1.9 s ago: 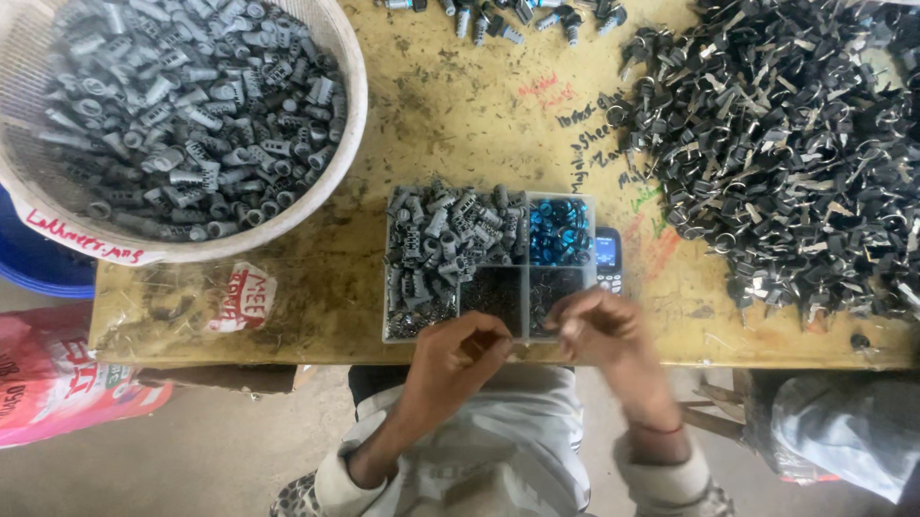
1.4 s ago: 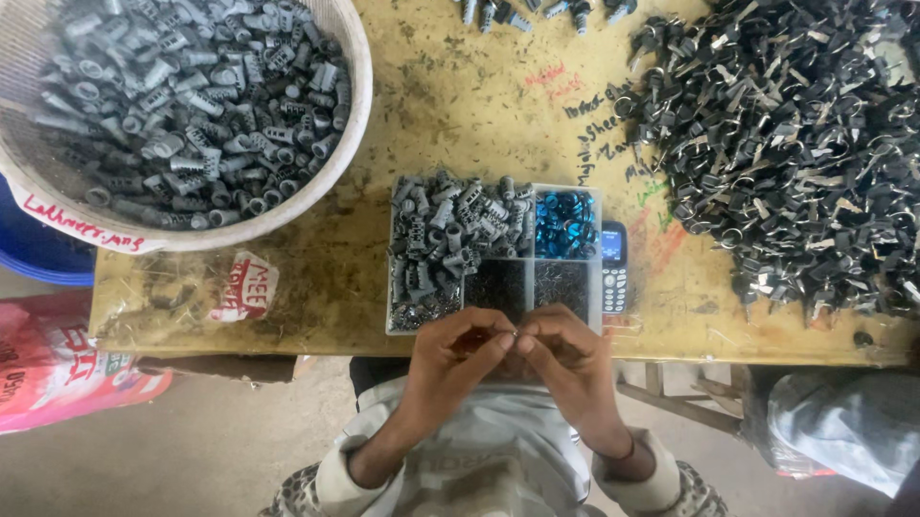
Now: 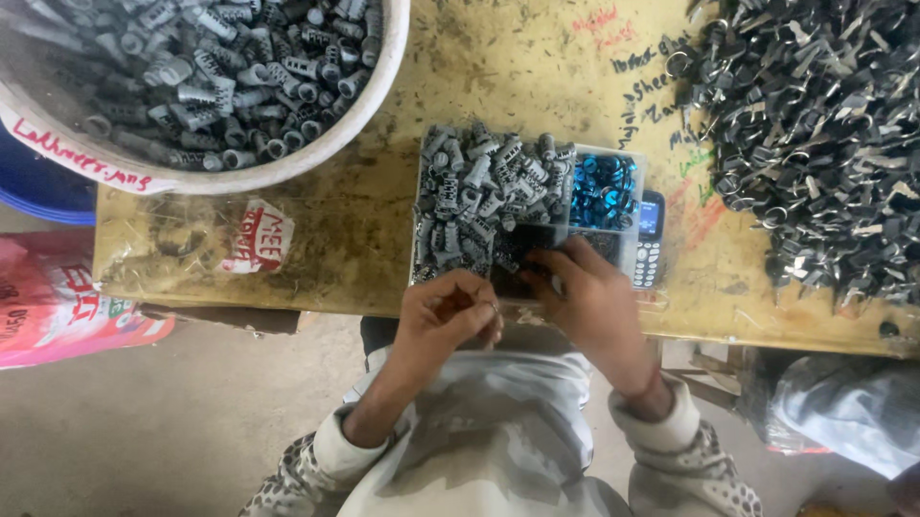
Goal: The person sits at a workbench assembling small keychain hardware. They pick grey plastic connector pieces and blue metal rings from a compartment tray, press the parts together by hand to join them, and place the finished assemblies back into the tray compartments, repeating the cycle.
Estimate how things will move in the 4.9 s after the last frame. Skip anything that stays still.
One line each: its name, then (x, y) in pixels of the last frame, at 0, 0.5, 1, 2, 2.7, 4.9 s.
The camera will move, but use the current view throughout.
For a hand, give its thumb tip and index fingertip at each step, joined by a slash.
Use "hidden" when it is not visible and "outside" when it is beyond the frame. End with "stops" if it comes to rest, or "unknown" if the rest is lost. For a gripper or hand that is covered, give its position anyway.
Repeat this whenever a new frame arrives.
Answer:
grey slotted lock barrel: (507, 263) (535, 311) (534, 312) (534, 325) (546, 297) (561, 298)
left hand: (489, 311)/(493, 308) (513, 322)/(516, 316) (518, 322)/(516, 322) (524, 337)/(532, 323) (531, 340)/(547, 322) (556, 308)/(568, 285)
right hand: (539, 279)/(541, 259) (550, 329)/(544, 304) (551, 321)/(537, 294) (616, 210)/(622, 195) (561, 303)/(561, 298) (601, 288)/(599, 275)

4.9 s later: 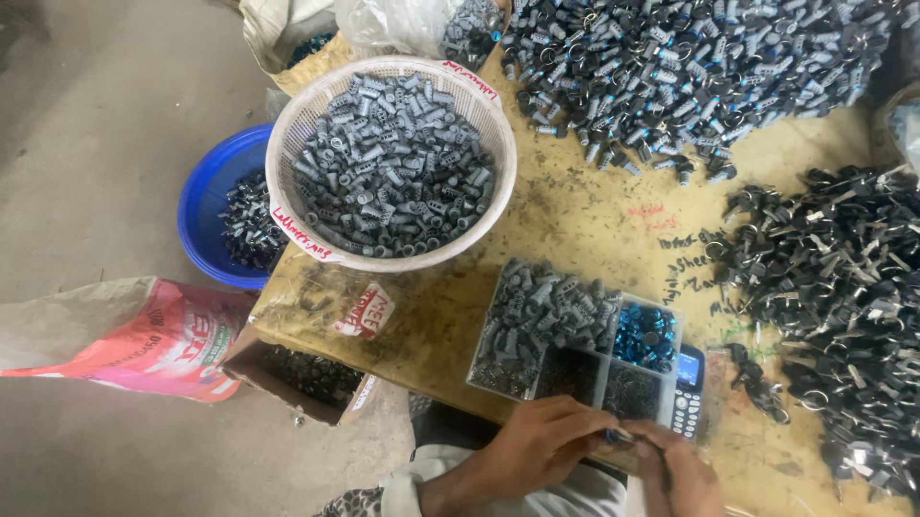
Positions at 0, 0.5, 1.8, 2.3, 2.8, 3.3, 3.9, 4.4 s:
left hand: (598, 445)/(611, 422) (579, 469)/(607, 445) (510, 409)/(526, 387) (555, 411)/(558, 399) (566, 408)/(574, 398) (567, 416)/(576, 410) (571, 426)/(573, 411) (573, 423)/(578, 419)
right hand: (650, 453)/(650, 438) (640, 465)/(641, 425) (579, 414)/(576, 389) (580, 405)/(571, 403) (589, 404)/(568, 406) (584, 417)/(577, 416) (590, 421)/(594, 406) (638, 431)/(636, 407)

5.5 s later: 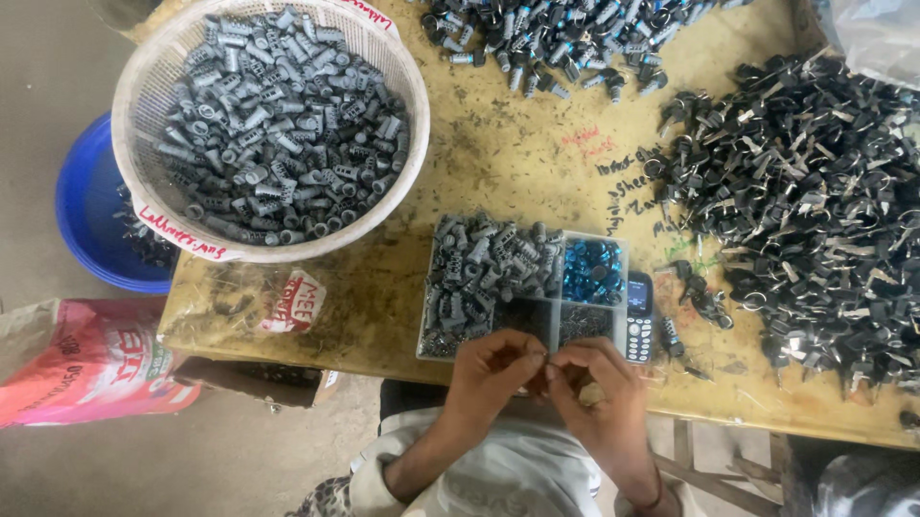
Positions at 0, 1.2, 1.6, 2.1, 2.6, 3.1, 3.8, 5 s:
grey slotted lock barrel: hidden hidden hidden (491, 343) (527, 392) (539, 391) (538, 397) (567, 364)
tiny metal lock insert: (546, 358) hidden hidden hidden (517, 390) (528, 390) (527, 392) (512, 389)
left hand: (537, 363)/(543, 360) (530, 424)/(534, 420) (526, 424)/(529, 419) (530, 439)/(532, 428) (510, 397)/(509, 396) (520, 399)/(517, 401) (519, 403)/(517, 403) (501, 394)/(509, 392)
right hand: (556, 373)/(560, 361) (499, 343)/(512, 325) (496, 346)/(505, 331) (488, 350)/(489, 331) (547, 389)/(525, 362) (562, 387)/(538, 373) (565, 395)/(541, 380) (578, 380)/(572, 350)

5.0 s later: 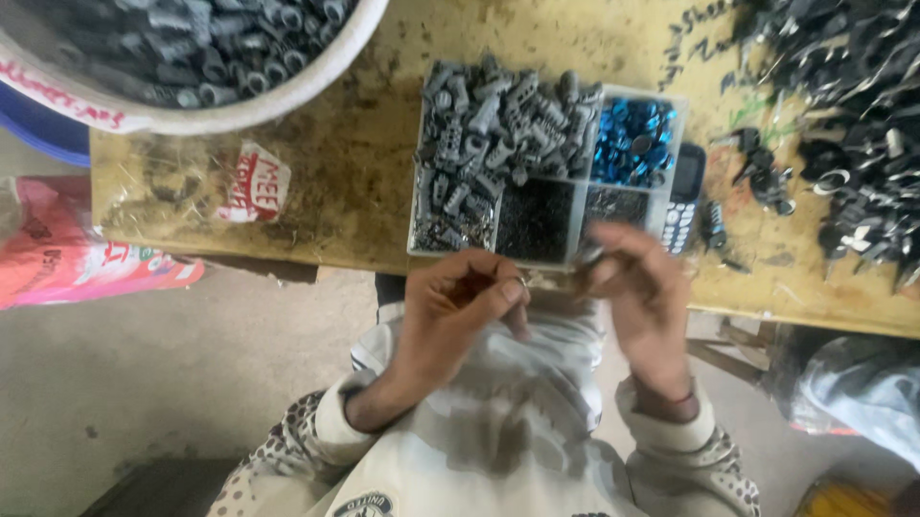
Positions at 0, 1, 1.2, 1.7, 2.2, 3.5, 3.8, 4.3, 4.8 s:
grey slotted lock barrel: (588, 253) (538, 213) stops
tiny metal lock insert: (522, 283) (490, 304) (490, 301) (525, 312) (543, 314) (502, 337) (508, 343) (507, 347) (494, 346)
left hand: (509, 289)/(518, 286) (477, 302)/(482, 295) (479, 300)/(485, 294) (510, 312)/(516, 300) (528, 318)/(535, 302) (493, 339)/(498, 332) (495, 344)/(499, 338) (494, 350)/(498, 343) (482, 346)/(485, 336)
right hand: (599, 271)/(597, 237) (511, 284)/(515, 269) (513, 287)/(518, 272) (556, 319)/(560, 310) (561, 314)/(566, 304) (538, 354)/(533, 337) (514, 337)/(506, 322) (511, 342)/(510, 319) (693, 288)/(712, 279)

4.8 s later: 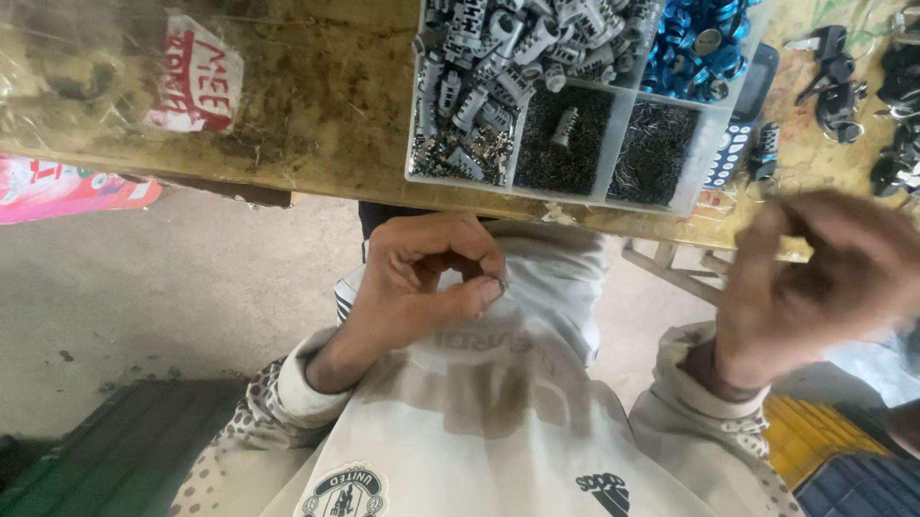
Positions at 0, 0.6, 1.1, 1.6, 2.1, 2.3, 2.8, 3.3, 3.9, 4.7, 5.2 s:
grey slotted lock barrel: (565, 126) (565, 126) (565, 126) (565, 126) (565, 126) (565, 126) (573, 154) (573, 238) (584, 246) (572, 239) (581, 243)
tiny metal lock insert: (503, 286) (503, 282) (496, 279) (541, 275) (551, 296) (548, 274) (555, 261) (561, 242) hidden hidden hidden
left hand: (488, 285)/(493, 275) (487, 284)/(491, 272) (482, 279)/(486, 269) (529, 281)/(538, 267) (535, 298)/(546, 293) (532, 280)/(546, 274) (541, 263)/(550, 257) (549, 249)/(544, 250) (564, 252)/(569, 236) (535, 271)/(546, 257) (572, 276)/(590, 235)
right hand: (739, 223)/(767, 214) (501, 258)/(497, 231) (498, 298)/(492, 263) (590, 249)/(598, 228) (563, 287)/(554, 262) (582, 188)/(580, 161) (583, 170)/(583, 137) (581, 233)/(575, 217) (590, 237)/(594, 199) (590, 246)/(589, 232) (570, 259)/(577, 227)

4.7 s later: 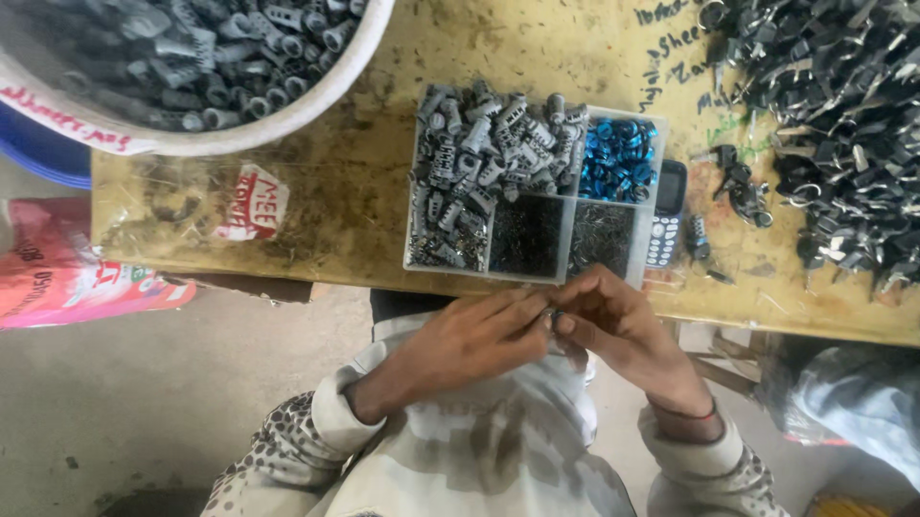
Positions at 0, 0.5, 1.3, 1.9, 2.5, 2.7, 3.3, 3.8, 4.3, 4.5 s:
grey slotted lock barrel: (546, 319) (551, 322) (560, 327) (518, 269) hidden hidden hidden hidden hidden hidden
blue metal cap: (553, 319) (559, 322) (568, 328) (530, 277) hidden hidden hidden hidden hidden hidden
black-headed key with ring: hidden hidden (638, 306) (551, 297) hidden hidden hidden hidden hidden hidden
left hand: (521, 350)/(528, 336) (548, 350)/(555, 314) (560, 336)/(564, 307) (536, 340)/(531, 317) (478, 294)/(470, 292) (457, 261)/(458, 253) (469, 261)/(472, 240) (464, 271)/(473, 243) (464, 271)/(477, 232) (471, 260)/(479, 236)
right hand: (568, 326)/(566, 314) (549, 337)/(554, 310) (639, 306)/(675, 303) (529, 374)/(552, 316) (645, 275)/(643, 251) (554, 273)/(555, 252) (541, 259)/(547, 243) (538, 258)/(543, 243) (544, 258)/(543, 242) (546, 254)/(543, 239)

